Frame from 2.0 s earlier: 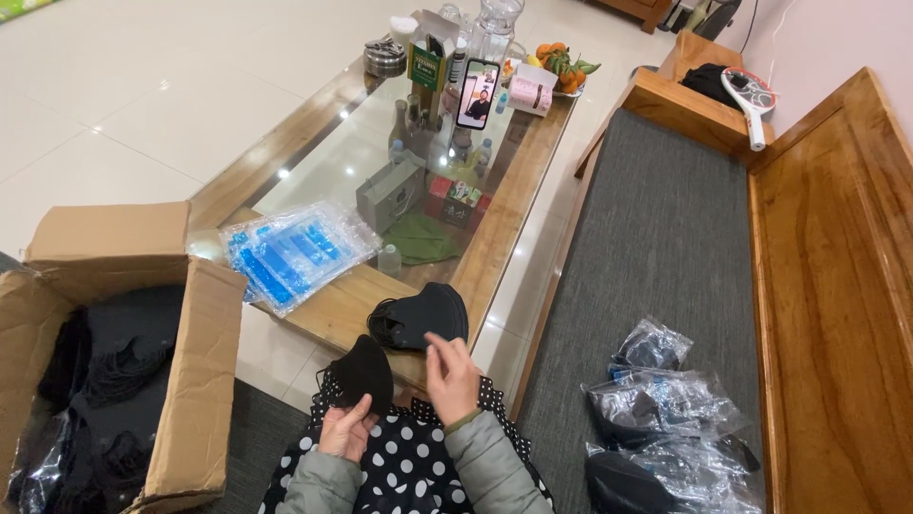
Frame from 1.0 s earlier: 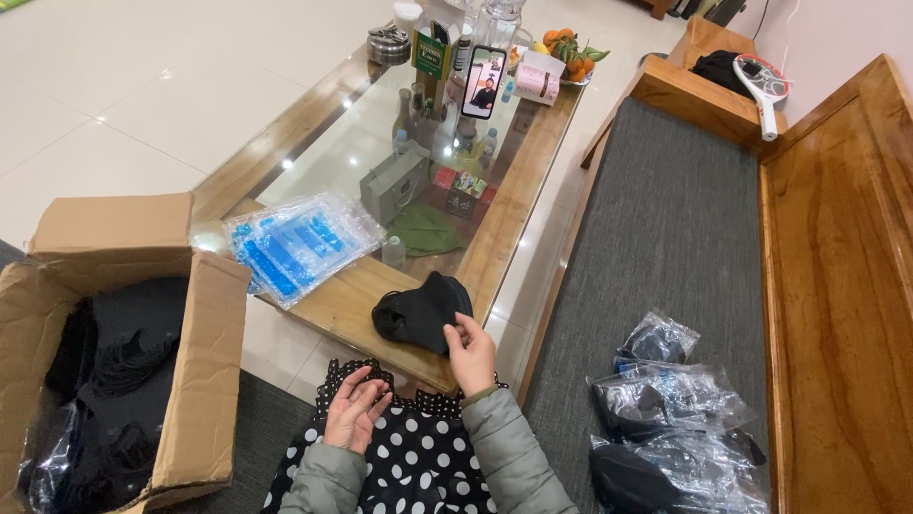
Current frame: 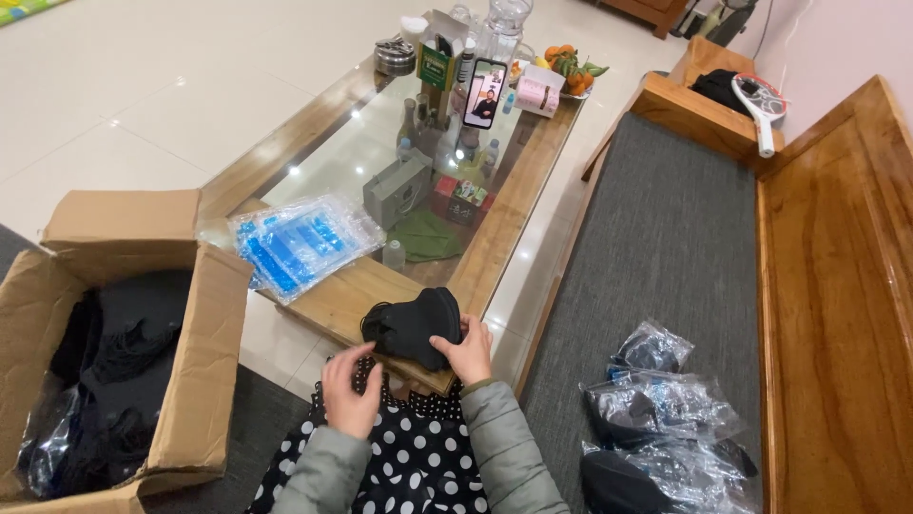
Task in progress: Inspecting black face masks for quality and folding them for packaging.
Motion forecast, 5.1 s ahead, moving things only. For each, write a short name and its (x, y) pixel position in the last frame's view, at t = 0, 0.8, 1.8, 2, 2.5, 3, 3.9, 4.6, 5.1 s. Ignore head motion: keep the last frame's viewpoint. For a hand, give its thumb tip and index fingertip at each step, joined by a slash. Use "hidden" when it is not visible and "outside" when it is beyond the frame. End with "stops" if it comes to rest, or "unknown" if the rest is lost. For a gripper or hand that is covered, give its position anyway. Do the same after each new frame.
stack of black face masks: (417, 327) (431, 340) (433, 339) (434, 340) (423, 333) (406, 346) (420, 320) (444, 323) (450, 338)
clear plastic bag with blue print: hidden hidden hidden hidden hidden hidden (308, 241) (376, 290) (384, 315)
left hand: (376, 366)/(375, 347) (419, 352)/(428, 308) (402, 360)/(435, 310) (400, 364)/(428, 308) (419, 346)/(384, 303) (397, 346)/(382, 317) (319, 290)/(314, 265) (346, 332)/(361, 314) (418, 343)/(410, 329)
right hand: (433, 337)/(457, 319) (432, 358)/(440, 331) (435, 358)/(437, 330) (435, 358)/(439, 334) (430, 353)/(439, 338) (416, 356)/(424, 344) (426, 329)/(430, 322) (447, 325)/(453, 319) (448, 340)/(459, 331)

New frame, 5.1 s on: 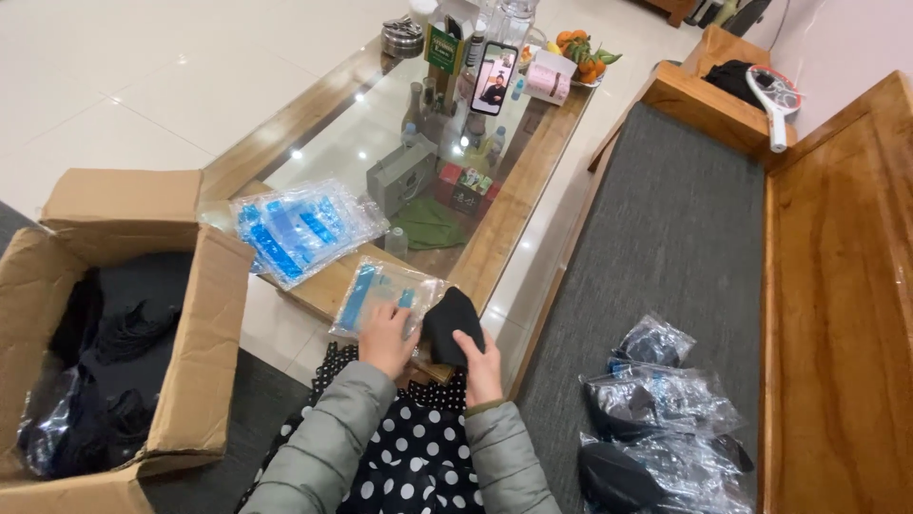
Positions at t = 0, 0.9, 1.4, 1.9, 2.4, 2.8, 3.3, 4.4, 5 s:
stack of black face masks: (452, 326) (445, 351) (439, 353) (416, 338) (404, 367) (405, 352) (449, 320) (630, 409) (610, 412)
clear plastic bag with blue print: (385, 300) (398, 293) (403, 310) (413, 335) (403, 363) (399, 351) (444, 317) (633, 410) (611, 408)
left hand: (418, 329)/(411, 315) (422, 345)/(430, 322) (404, 354)/(337, 322) (437, 369)/(433, 346) (391, 372)/(397, 355) (386, 365)/(391, 336) (383, 377)/(391, 357) (386, 371)/(394, 355) (322, 343)/(325, 316)
right hand: (449, 328)/(460, 318) (436, 349)/(446, 329) (447, 346)/(443, 335) (435, 340)/(428, 317) (430, 352)/(447, 323) (413, 358)/(422, 327) (439, 342)/(457, 315) (640, 438)/(694, 462) (473, 370)/(489, 338)

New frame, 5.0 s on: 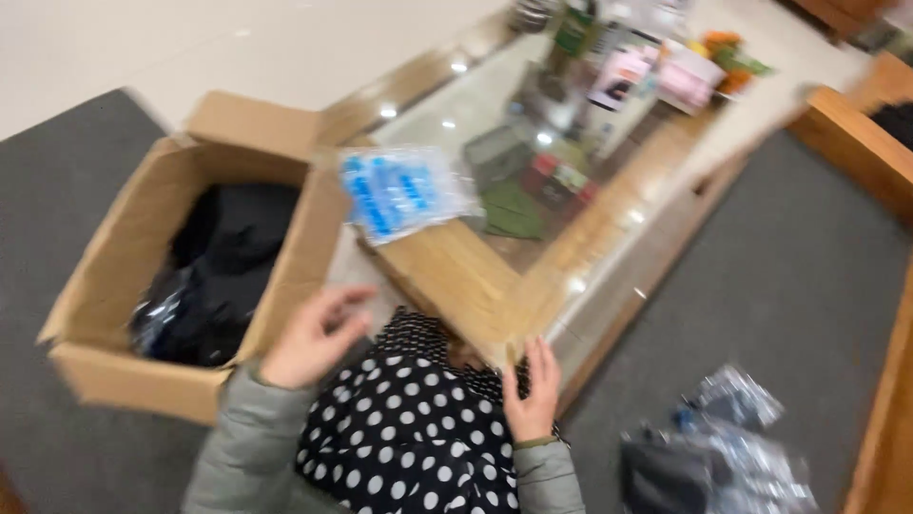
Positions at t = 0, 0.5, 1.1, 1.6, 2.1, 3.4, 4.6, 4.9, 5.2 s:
stack of black face masks: (250, 226) (250, 226) (210, 229) (129, 166) (434, 298) (493, 308) (487, 305) (456, 317) (451, 319)
left hand: (367, 319)/(373, 291) (210, 238)/(192, 225) (221, 239)/(181, 225) (146, 191)/(124, 172) (405, 305)/(399, 279) (469, 333)/(494, 277) (473, 345)/(463, 325) (458, 329)/(445, 311) (465, 328)/(443, 311)
right hand: (508, 369)/(530, 340) (484, 376)/(495, 336) (478, 374)/(480, 335) (479, 373)/(479, 335) (467, 352)/(511, 306) (489, 333)/(493, 293) (493, 312)/(494, 299) (468, 330)/(497, 298) (472, 335)/(492, 298)

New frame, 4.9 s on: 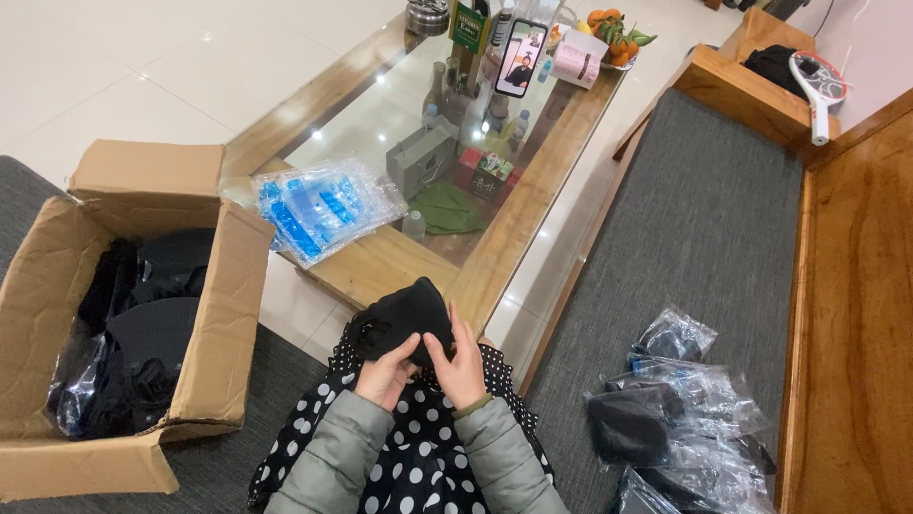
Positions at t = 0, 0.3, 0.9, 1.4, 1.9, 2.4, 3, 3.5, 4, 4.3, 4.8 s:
stack of black face masks: (402, 323) (398, 324) (388, 328) (379, 340) stops
black face mask: hidden hidden (432, 309) (457, 298) (455, 298) (455, 298) (457, 298) (457, 298) hidden hidden hidden
black face mask: hidden hidden hidden hidden hidden hidden hidden (402, 323) (455, 296) stops
left hand: (420, 335)/(407, 319) (426, 332)/(405, 319) (418, 338)/(399, 321) (391, 357)/(390, 338) (391, 358)/(387, 337) (391, 355)/(384, 333) (408, 356)/(392, 339) (397, 353)/(382, 335) (394, 352)/(378, 331) (393, 354)/(378, 333) (389, 353)/(385, 337)
right hand: (427, 334)/(454, 299) (431, 339)/(446, 300) (431, 318)/(436, 326) (466, 312)/(482, 311) (465, 313)/(479, 298) (466, 313)/(481, 298) (405, 323)/(402, 303) (410, 347)/(410, 342) (472, 317)/(471, 315) (473, 315)/(484, 307) (471, 316)/(477, 301)

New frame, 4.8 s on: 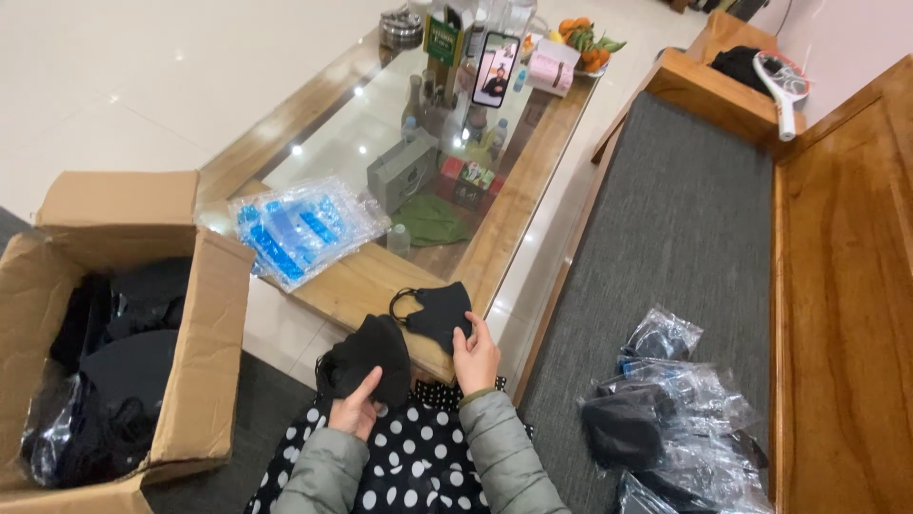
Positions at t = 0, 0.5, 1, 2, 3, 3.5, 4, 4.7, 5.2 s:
black face mask: hidden hidden hidden hidden hidden hidden hidden (394, 346) (442, 314)
right hand: (459, 329)/(465, 314) (404, 339)/(408, 312) (391, 347)/(393, 343) (462, 327)/(464, 325) (459, 327)/(463, 313) (437, 328)/(431, 318) (392, 345)/(389, 327) (420, 353)/(417, 341) (462, 335)/(474, 314)

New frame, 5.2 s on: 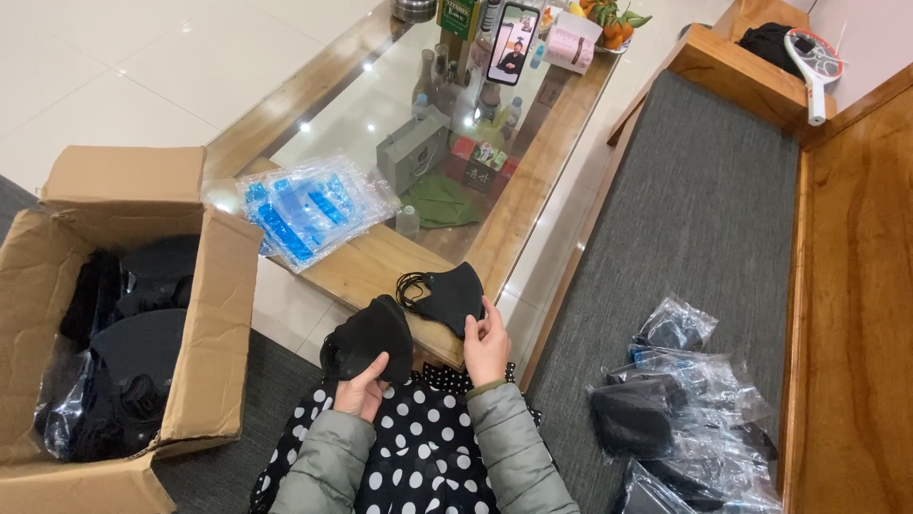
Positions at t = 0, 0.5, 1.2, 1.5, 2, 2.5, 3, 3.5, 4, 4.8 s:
black face mask: hidden hidden hidden hidden hidden (397, 319) (450, 292) stops
left hand: (385, 359)/(376, 336) (386, 356)/(378, 336) (388, 355)/(380, 336) (397, 359)/(388, 338) (402, 364)/(396, 345) (392, 362)/(382, 338) stops
right hand: (472, 318)/(484, 297) (467, 318)/(469, 299) (472, 317)/(472, 300) (416, 322)/(418, 299) (404, 328)/(399, 323) (408, 347)/(408, 338) (467, 310)/(472, 306) (473, 310)/(484, 294) stops

